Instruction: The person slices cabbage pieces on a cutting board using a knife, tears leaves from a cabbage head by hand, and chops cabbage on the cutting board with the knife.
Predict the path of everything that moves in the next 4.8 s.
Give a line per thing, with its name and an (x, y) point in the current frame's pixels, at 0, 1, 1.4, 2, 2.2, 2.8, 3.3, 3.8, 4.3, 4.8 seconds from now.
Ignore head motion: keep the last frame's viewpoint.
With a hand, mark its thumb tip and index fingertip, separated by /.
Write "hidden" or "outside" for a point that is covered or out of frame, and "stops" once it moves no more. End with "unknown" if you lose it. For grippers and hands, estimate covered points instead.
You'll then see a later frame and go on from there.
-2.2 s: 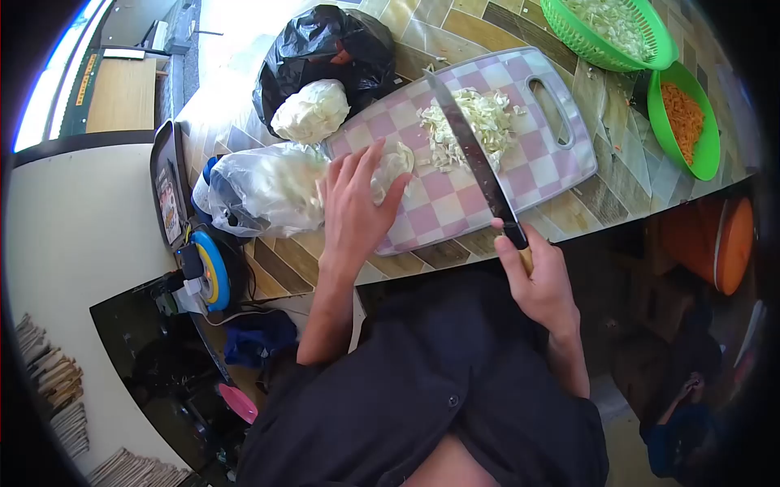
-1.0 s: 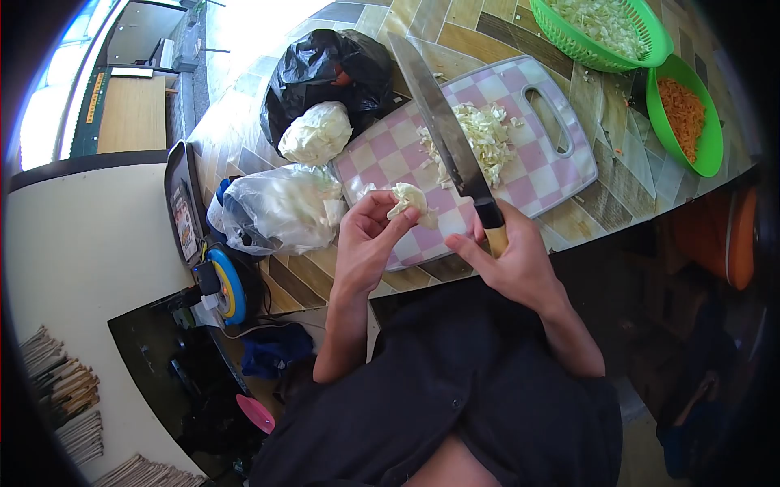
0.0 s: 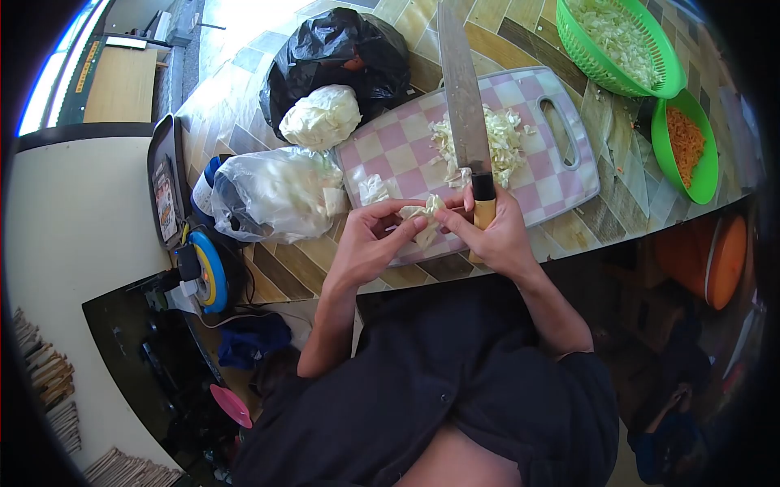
kitchen knife with wooden handle: (472, 144) (489, 129) (489, 130) (498, 130) (493, 121) (483, 110) (477, 102) (470, 108) (441, 114) (445, 115)
cabbage leaf piece: (424, 217) (435, 224) (438, 222) (445, 220) (445, 216) (440, 211) (433, 197) (427, 200) (412, 194) (417, 205)
left hand: (420, 224)/(422, 205) (429, 230)/(431, 212) (434, 228)/(435, 212) (437, 229)/(440, 212) (436, 225)/(439, 208) (431, 221)/(433, 205) (422, 208)/(420, 192) (421, 203)/(417, 188) (410, 198)/(409, 173) (421, 210)/(424, 189)
right hand: (439, 217)/(464, 210) (451, 225)/(478, 213) (453, 224)/(480, 213) (463, 223)/(488, 208) (463, 217)/(486, 201) (456, 212)/(483, 195) (448, 196)/(474, 183) (442, 198)/(466, 185) (425, 201)/(448, 188) (430, 203)/(451, 187)

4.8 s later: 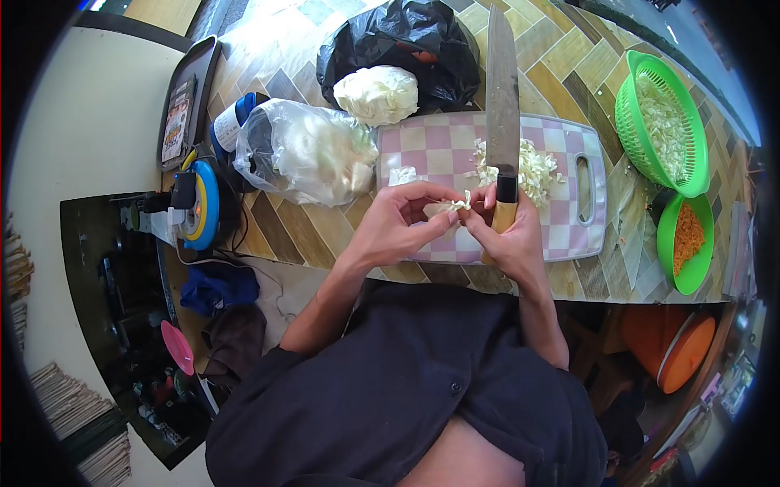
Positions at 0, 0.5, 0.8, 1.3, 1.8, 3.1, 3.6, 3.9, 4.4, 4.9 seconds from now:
kitchen knife with wooden handle: (503, 140) (509, 140) (515, 144) (509, 138) (510, 136) (509, 261) (503, 256) (507, 253) (494, 241) (508, 259)
cabbage leaf piece: (448, 211) (450, 212) (456, 214) (448, 195) (443, 185) (436, 205) stops
left hand: (451, 216)/(458, 198) (444, 201)/(451, 190) (445, 201)/(454, 188) (445, 202)/(445, 172) (437, 202)/(434, 158) (443, 219)/(445, 205) (442, 218)/(445, 205) stops
right hand: (462, 213)/(485, 205) (466, 213)/(489, 203) (471, 212)/(495, 200) (458, 203)/(485, 197) (472, 197)/(490, 198) (532, 314)/(528, 267) (527, 314)/(518, 264) (531, 315)/(523, 263) (520, 304)/(508, 255) (539, 325)/(524, 276)

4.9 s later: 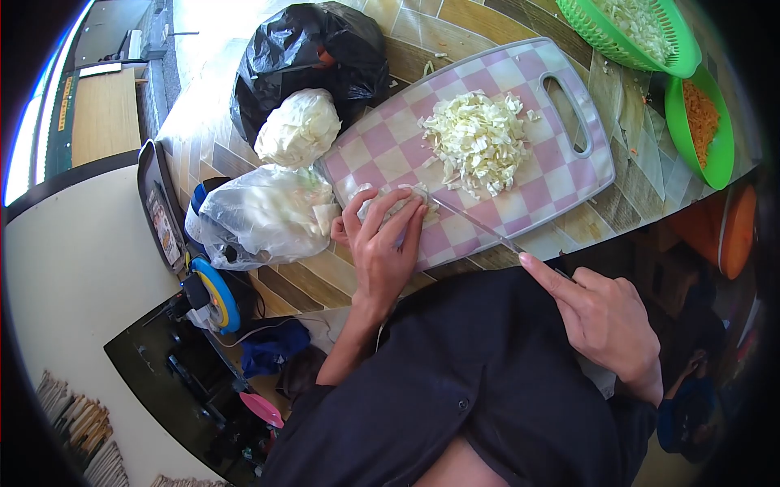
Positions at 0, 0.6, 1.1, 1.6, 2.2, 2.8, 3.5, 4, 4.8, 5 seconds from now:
kitchen knife with wooden handle: (503, 241) (507, 245) (492, 241) (482, 228) (468, 223) (508, 247) (491, 235) (492, 233) (493, 243) (493, 246)
left hand: (419, 213)/(418, 204) (416, 216)/(411, 205) (416, 215)/(411, 206) (410, 215)/(404, 208) (411, 213)/(404, 208) (411, 212)/(404, 207) (415, 230)/(410, 214) (410, 221)/(406, 203) (395, 212)/(384, 180) (387, 214)/(376, 184)
right hand: (563, 300)/(526, 257) (561, 299)/(526, 254) (550, 294)/(513, 249) (541, 281)/(505, 239) (530, 277)/(489, 233) (562, 300)/(528, 258) (542, 285)/(511, 243) (543, 284)/(511, 241) (543, 294)/(515, 250) (542, 299)/(515, 253)

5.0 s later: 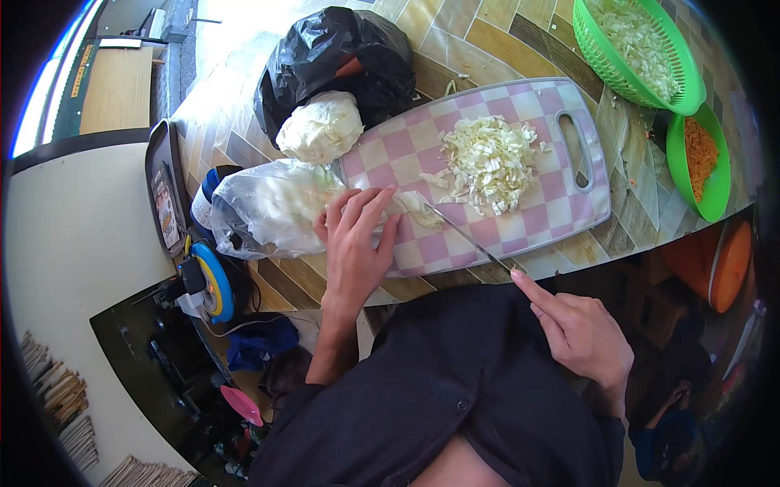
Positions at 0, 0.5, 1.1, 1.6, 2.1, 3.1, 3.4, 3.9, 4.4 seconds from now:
kitchen knife with wooden handle: (496, 261) (491, 253) (479, 241) (485, 247) (512, 272) (496, 246) (511, 231) (499, 239) (493, 239)
cabbage leaf piece: (412, 208) (413, 209) (413, 208) (414, 210) (420, 210) (407, 224) (421, 216) (409, 203) (409, 205)
left hand: (398, 221)/(391, 192) (413, 217)/(415, 202) (414, 217)/(417, 202) (413, 219)/(418, 204) (414, 216)/(412, 195) (408, 232)/(398, 219) (427, 195)/(432, 179) (430, 189)/(426, 178) (426, 189)/(426, 182)
right hand: (537, 314)/(517, 268) (535, 309)/(514, 263) (515, 294)/(493, 248) (528, 305)/(503, 259) (547, 320)/(527, 277) (536, 298)/(516, 253) (544, 285)/(532, 237) (531, 293)/(519, 245) (521, 292)/(509, 245)

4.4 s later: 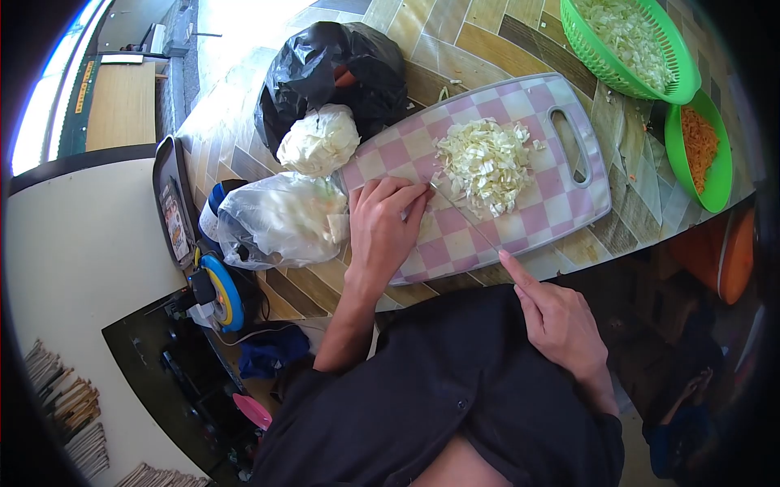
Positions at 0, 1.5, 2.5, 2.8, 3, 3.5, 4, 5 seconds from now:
kitchen knife with wooden handle: (490, 242) (480, 239) (503, 205) (489, 233) (485, 243) (484, 257) (473, 247) (471, 246)
left hand: (423, 196)/(423, 189) (416, 205)/(411, 194) (412, 210)/(407, 193) (417, 233)/(418, 219) (414, 228)/(418, 213) (418, 238)/(420, 218) stops
right hand: (520, 294)/(506, 248) (511, 291)/(496, 241) (534, 268)/(523, 218) (521, 279)/(503, 233) (517, 292)/(499, 247) (516, 300)/(494, 261) (507, 290)/(482, 250) (503, 289)/(477, 250)

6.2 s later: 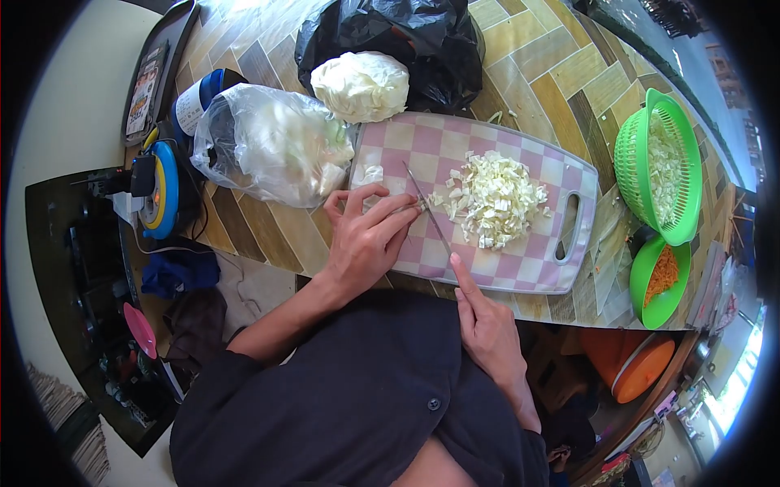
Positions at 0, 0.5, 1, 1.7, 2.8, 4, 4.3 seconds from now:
kitchen knife with wooden handle: (445, 243) (455, 260) (450, 252) (449, 252) (450, 252) (455, 261) (454, 259)
right hand: (457, 298)/(455, 253) (467, 314)/(464, 268) (461, 306)/(460, 262) (460, 304)/(458, 259) (461, 304)/(459, 260) (465, 312)/(464, 267) (465, 312)/(463, 267)

